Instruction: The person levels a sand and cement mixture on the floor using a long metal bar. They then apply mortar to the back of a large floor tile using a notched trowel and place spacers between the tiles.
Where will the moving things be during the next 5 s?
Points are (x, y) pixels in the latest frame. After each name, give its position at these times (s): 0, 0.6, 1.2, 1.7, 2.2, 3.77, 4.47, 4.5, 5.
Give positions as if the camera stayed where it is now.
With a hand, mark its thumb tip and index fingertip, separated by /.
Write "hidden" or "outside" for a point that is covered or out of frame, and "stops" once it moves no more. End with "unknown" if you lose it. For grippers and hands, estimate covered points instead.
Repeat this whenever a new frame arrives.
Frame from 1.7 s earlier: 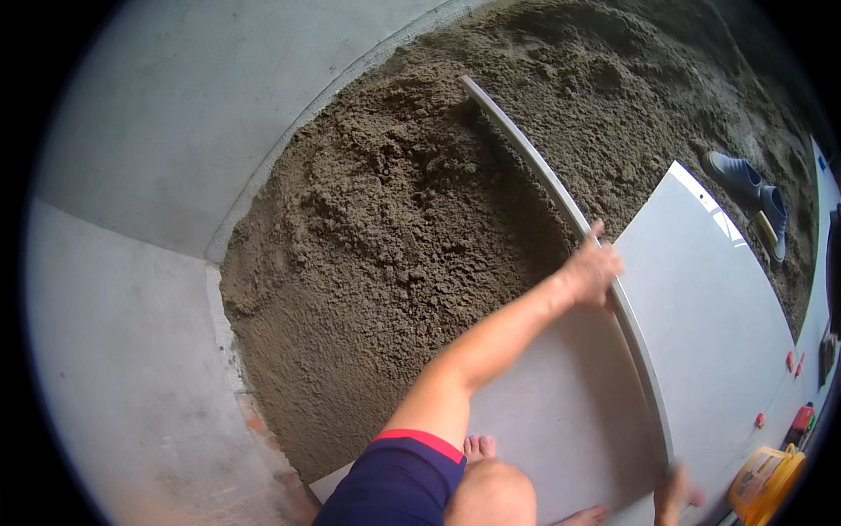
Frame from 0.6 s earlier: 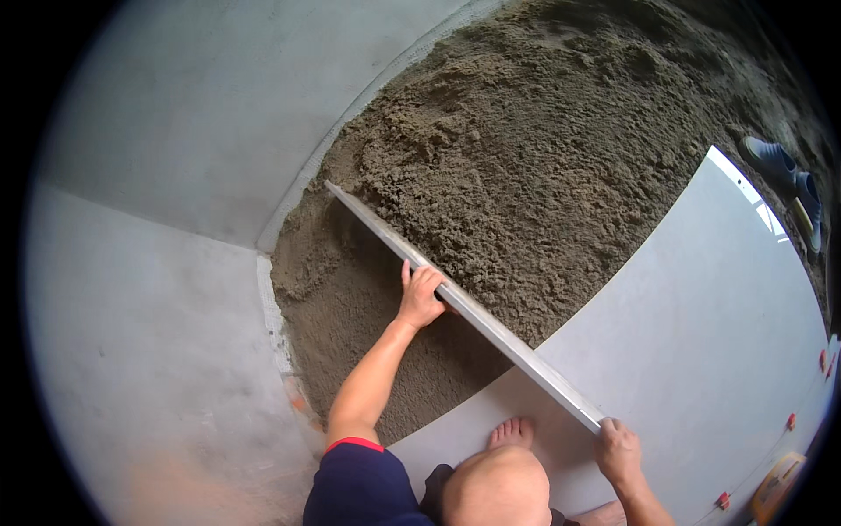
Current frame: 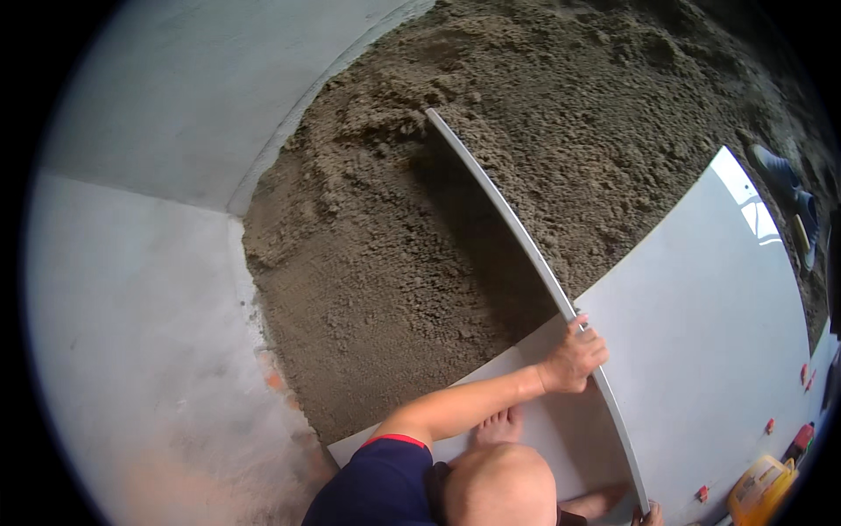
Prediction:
long metal screed bar: (560, 297) (662, 304) (718, 301) (657, 286) (550, 316) (436, 362) (498, 282) (502, 275) (522, 270)
left hand: (584, 368)/(592, 363) (668, 388)/(676, 383) (711, 382)/(725, 364) (666, 350)/(677, 346) (592, 378)/(595, 378) (431, 366)/(420, 355) (534, 314)/(493, 294) (535, 305)/(493, 284) (557, 302)/(521, 280)
right hand: (637, 511)/(647, 498) outside outside/(656, 524) (650, 518)/(658, 517) (685, 492)/(692, 480) (647, 421)/(644, 413) (633, 461)/(642, 443) (633, 458)/(643, 439) (631, 466)/(641, 450)

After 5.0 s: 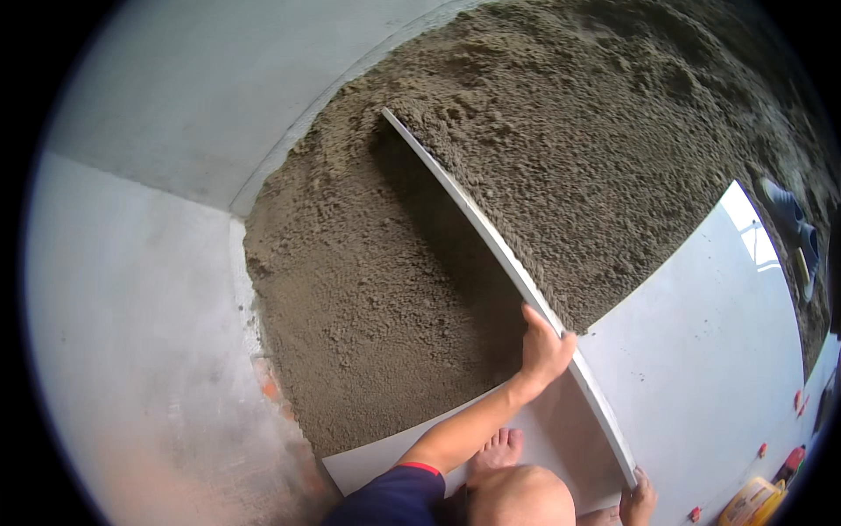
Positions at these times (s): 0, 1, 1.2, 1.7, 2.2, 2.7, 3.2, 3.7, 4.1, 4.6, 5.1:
long metal screed bar: (532, 295) (632, 210) (580, 249) (624, 195) (651, 237) (612, 232) (645, 233) (636, 222) (650, 223) (636, 250) (661, 252)
left hand: (567, 329)/(532, 306) (642, 238)/(620, 207) (613, 283)/(587, 255) (635, 223)/(611, 192) (665, 274)/(641, 233) (628, 254)/(594, 214) (644, 267)/(628, 212) (641, 249)/(618, 201) (646, 235)/(636, 190) (629, 295)/(627, 244) (657, 275)/(652, 228)
right hand: (628, 488)/(637, 473) (646, 442)/(658, 426) (640, 462)/(653, 443) (637, 434)/(645, 422) (645, 461)/(661, 445) (643, 441)/(655, 417) (577, 459)/(598, 434) (605, 448)/(627, 418) (575, 419)/(602, 389) (541, 461)/(564, 439) (549, 450)/(584, 425)

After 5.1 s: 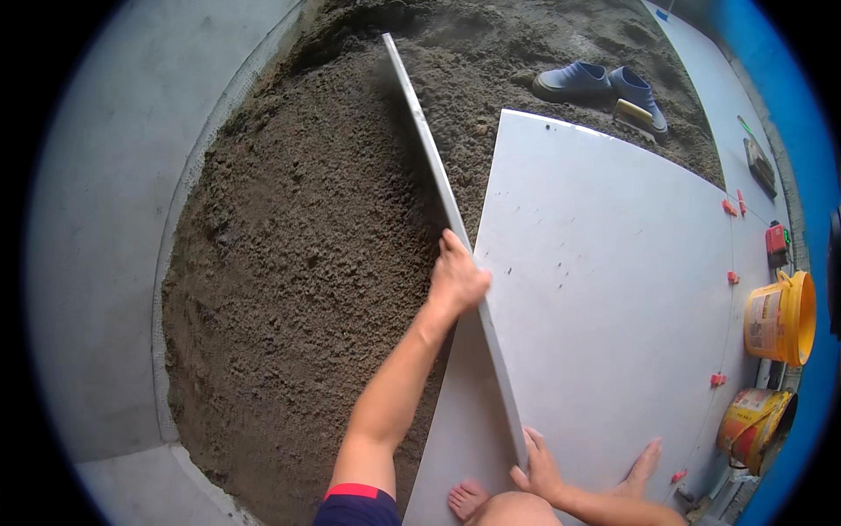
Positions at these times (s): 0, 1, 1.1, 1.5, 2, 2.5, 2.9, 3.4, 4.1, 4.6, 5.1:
long metal screed bar: (467, 247) (498, 252) (513, 264) (548, 252) (565, 224) (551, 239) (497, 251) (451, 395) (470, 259) (478, 290) (503, 264)
left hand: (478, 270)/(443, 233) (509, 282)/(480, 244) (529, 314)/(500, 274) (570, 323)/(538, 276) (591, 262)/(577, 233) (603, 296)/(584, 271) (561, 294)/(539, 285) (580, 447)/(562, 425) (565, 297)/(539, 284) (555, 338)/(529, 330) (532, 311)/(520, 293)
right hand: (513, 470)/(524, 430) (519, 478)/(531, 440) (528, 496)/(538, 461) (559, 494)/(571, 467) (631, 433)/(631, 416) (661, 437)/(659, 415) (665, 412)/(654, 379) (693, 419)/(681, 395) (679, 344)/(678, 318) (648, 435)/(646, 406) (568, 468)/(582, 440)

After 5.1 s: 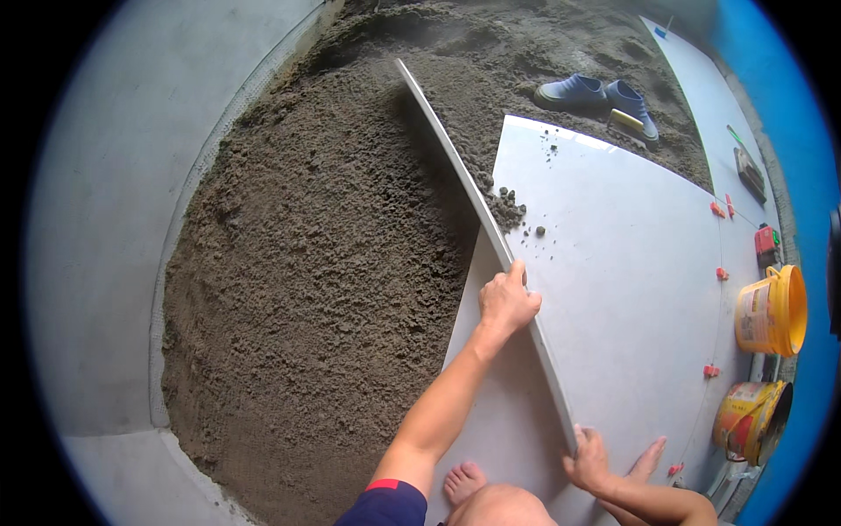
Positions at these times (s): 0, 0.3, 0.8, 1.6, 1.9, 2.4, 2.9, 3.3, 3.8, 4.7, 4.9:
long metal screed bar: (503, 252) (528, 264) (603, 272) (508, 273) (497, 298) (472, 263) (377, 273) (383, 371) (363, 310) (403, 411) (390, 371)
left hand: (530, 294)/(519, 277) (553, 332)/(545, 315) (611, 354)/(609, 332) (550, 336)/(536, 318) (589, 396)/(574, 372) (555, 334)/(537, 321) (415, 283)/(403, 283) (453, 376)/(439, 382) (411, 312)/(399, 318) (463, 399)/(439, 396) (467, 377)/(443, 373)
right hand: (565, 456)/(579, 427) (550, 488)/(564, 467) (558, 506)/(559, 489) (593, 482)/(596, 455) (661, 457)/(659, 435) (657, 408)/(651, 382) (579, 374)/(565, 345) (622, 389)/(603, 369) (591, 359)/(572, 346) (609, 291)/(584, 294) (626, 300)/(602, 296)

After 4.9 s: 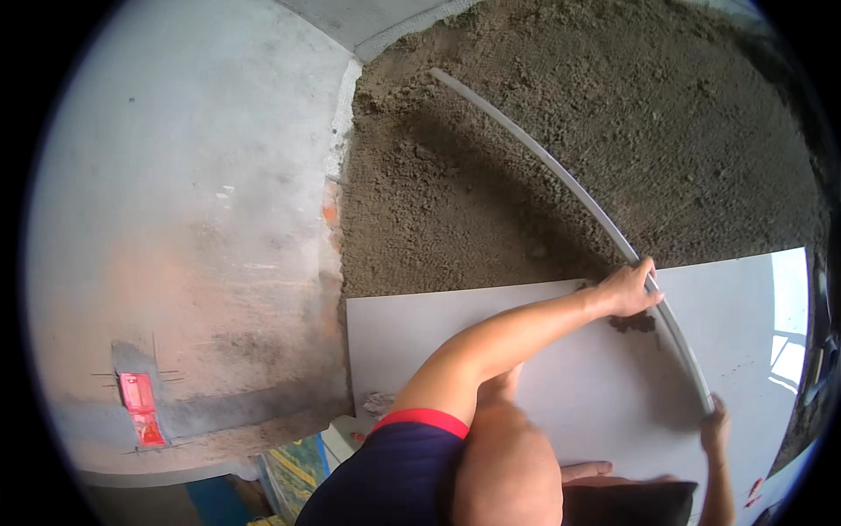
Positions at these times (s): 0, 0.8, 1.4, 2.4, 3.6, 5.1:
long metal screed bar: (610, 230) (617, 258) (508, 292) (548, 360) (484, 236) (510, 301)
left hand: (660, 300)/(648, 278) (647, 312)/(634, 296) (530, 307)/(515, 299) (624, 434)/(626, 392) (514, 255)/(499, 249) (574, 347)/(566, 329)
right hand: (711, 419)/(712, 396) (630, 472)/(638, 449) (640, 422)/(639, 398) (730, 446)/(726, 430) (603, 412)/(605, 394) (702, 418)/(701, 403)

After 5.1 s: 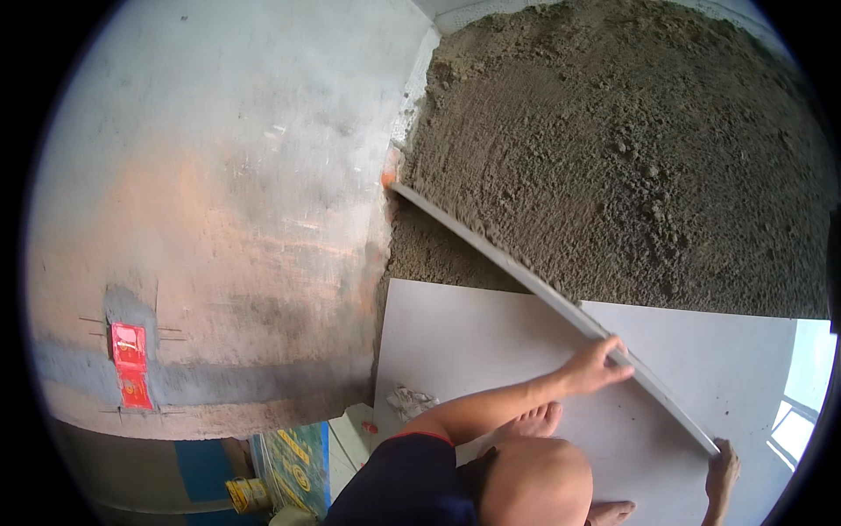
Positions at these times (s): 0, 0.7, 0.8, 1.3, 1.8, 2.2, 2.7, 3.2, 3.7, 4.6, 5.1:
long metal screed bar: (568, 310) (542, 266) (545, 258) (602, 225) (626, 216) (580, 207) (531, 195) (551, 223) (547, 206) (553, 295) (535, 358)
left hand: (629, 371)/(622, 350) (563, 285)/(552, 276) (568, 278)/(555, 259) (613, 272)/(616, 240) (628, 264)/(636, 236) (589, 248)/(593, 219) (543, 202)/(534, 181) (572, 235)/(556, 224) (561, 215)/(548, 208) (613, 353)/(597, 336) (606, 441)/(605, 413)
right hand: (716, 462)/(718, 447) (627, 468)/(634, 437) (625, 467)/(635, 427) (577, 463)/(599, 439) (555, 463)/(579, 446) (543, 448)/(562, 425) (576, 401)/(589, 354) (646, 425)/(643, 381) (619, 411)/(621, 368) (688, 487)/(687, 458) (701, 508)/(698, 484)

